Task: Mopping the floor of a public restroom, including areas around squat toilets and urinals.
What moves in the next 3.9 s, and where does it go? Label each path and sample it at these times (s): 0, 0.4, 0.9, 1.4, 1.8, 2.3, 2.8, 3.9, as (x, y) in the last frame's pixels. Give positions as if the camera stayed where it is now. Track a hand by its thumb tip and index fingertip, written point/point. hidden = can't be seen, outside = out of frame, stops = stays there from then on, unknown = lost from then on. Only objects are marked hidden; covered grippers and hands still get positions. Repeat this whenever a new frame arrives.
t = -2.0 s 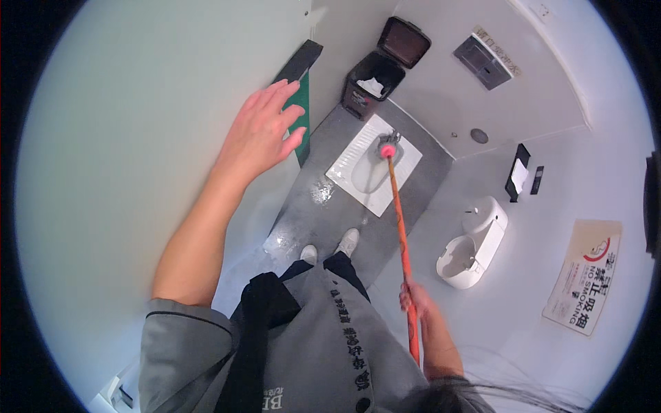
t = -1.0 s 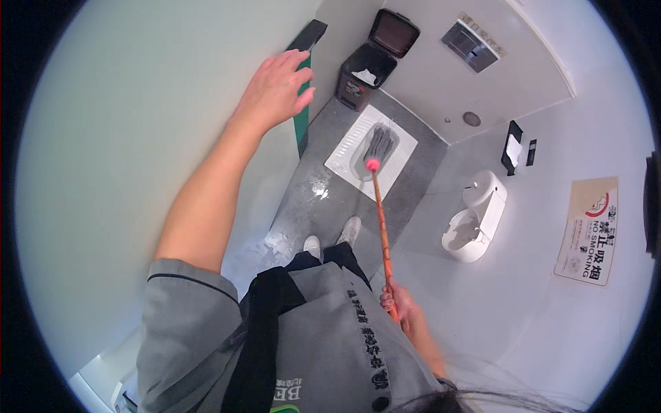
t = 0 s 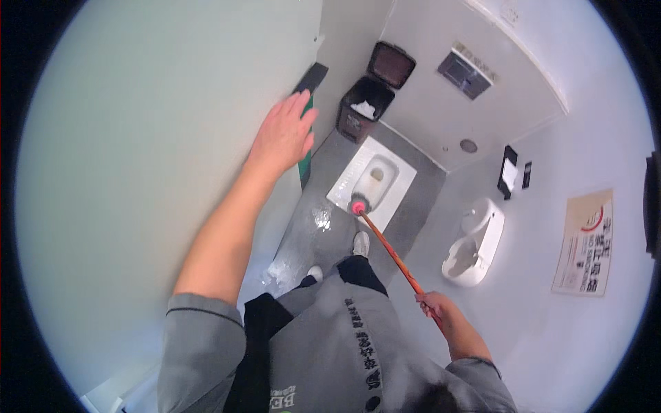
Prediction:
string mop with orange handle: (398, 260) (416, 185) (422, 134) (354, 158) (337, 163) (396, 119) (339, 170) (450, 162)
stall door with green stripe: (170, 165) (177, 177) (212, 350) outside outside (280, 411) (273, 386) (160, 238)
left hand: (310, 132)/(315, 110) (314, 148)/(321, 112) (325, 241)/(336, 223) (326, 313)/(332, 293) (336, 328)/(336, 308) (337, 336)/(333, 316) (308, 288)/(304, 265) (307, 187)/(306, 155)
right hand: (412, 298)/(417, 303) (458, 230)/(462, 236) (435, 137)/(435, 137) (362, 158)/(365, 159) (345, 155)/(343, 155) (416, 111)/(420, 110) (340, 168)/(342, 169) (464, 176)/(467, 187)

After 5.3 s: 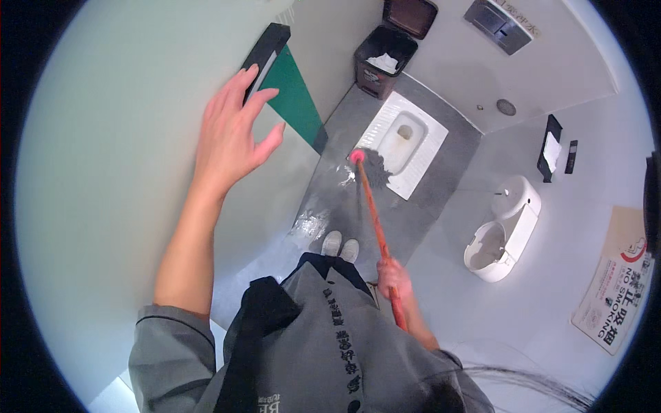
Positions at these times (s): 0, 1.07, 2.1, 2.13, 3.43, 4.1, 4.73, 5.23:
string mop with orange handle: (380, 235) (320, 268) (357, 328) (358, 328) (280, 369) (272, 385) (242, 329) (173, 232)
stall door with green stripe: (155, 170) (247, 255) (247, 255) (247, 255) (247, 255) (247, 255) hidden hidden
left hand: (275, 124)/(271, 92) (291, 231)/(277, 209) (226, 319)/(225, 311) (226, 320)/(225, 311) (227, 300)/(230, 296) (204, 297)/(205, 292) (172, 294)/(176, 292) (165, 284)/(169, 282)
right hand: (394, 256)/(391, 263) (329, 303)/(322, 312) (349, 350)/(350, 354) (350, 344)/(349, 349) (266, 378)/(258, 377) (262, 393)/(263, 396) (247, 345)/(248, 348) (182, 254)/(181, 254)

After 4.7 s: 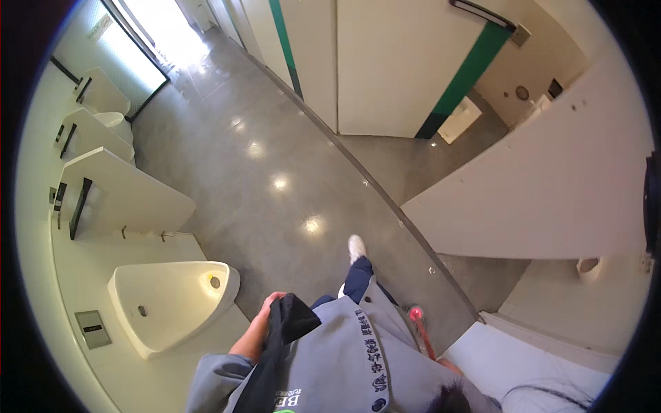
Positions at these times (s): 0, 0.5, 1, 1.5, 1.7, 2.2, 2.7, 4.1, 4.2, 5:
string mop with orange handle: (426, 339) (373, 196) (274, 114) (227, 73) (222, 57) (204, 42) (198, 32) (188, 25) (185, 26) (146, 51)
left hand: (286, 291)/(287, 290) (252, 274)/(259, 273) (231, 238)/(233, 245) (195, 162)/(196, 166) (189, 155)/(190, 156) (178, 125)/(180, 129) (167, 83)/(166, 87) (168, 71)/(169, 71) (161, 57)/(163, 59) (155, 58)/(157, 59)
right hand: (430, 359)/(434, 361) (394, 227)/(399, 225) (290, 125)/(293, 125) (242, 77)/(241, 79) (231, 59)/(231, 60) (209, 43)/(208, 44) (202, 32)/(202, 33) (199, 14)/(200, 12) (196, 15)/(197, 12) (152, 41)/(152, 42)

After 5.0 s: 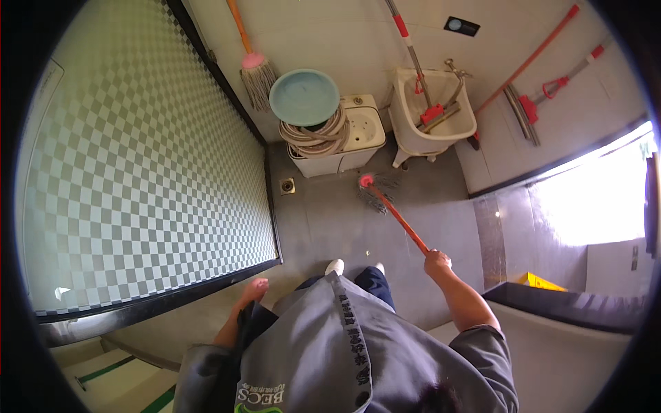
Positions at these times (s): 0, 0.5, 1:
string mop with orange handle: (408, 229) (381, 199) (391, 196)
left hand: (266, 282)/(266, 284) (321, 309)/(319, 308) (342, 299)/(338, 299)
right hand: (429, 261)/(433, 256) (417, 216)/(417, 212) (448, 219)/(450, 219)

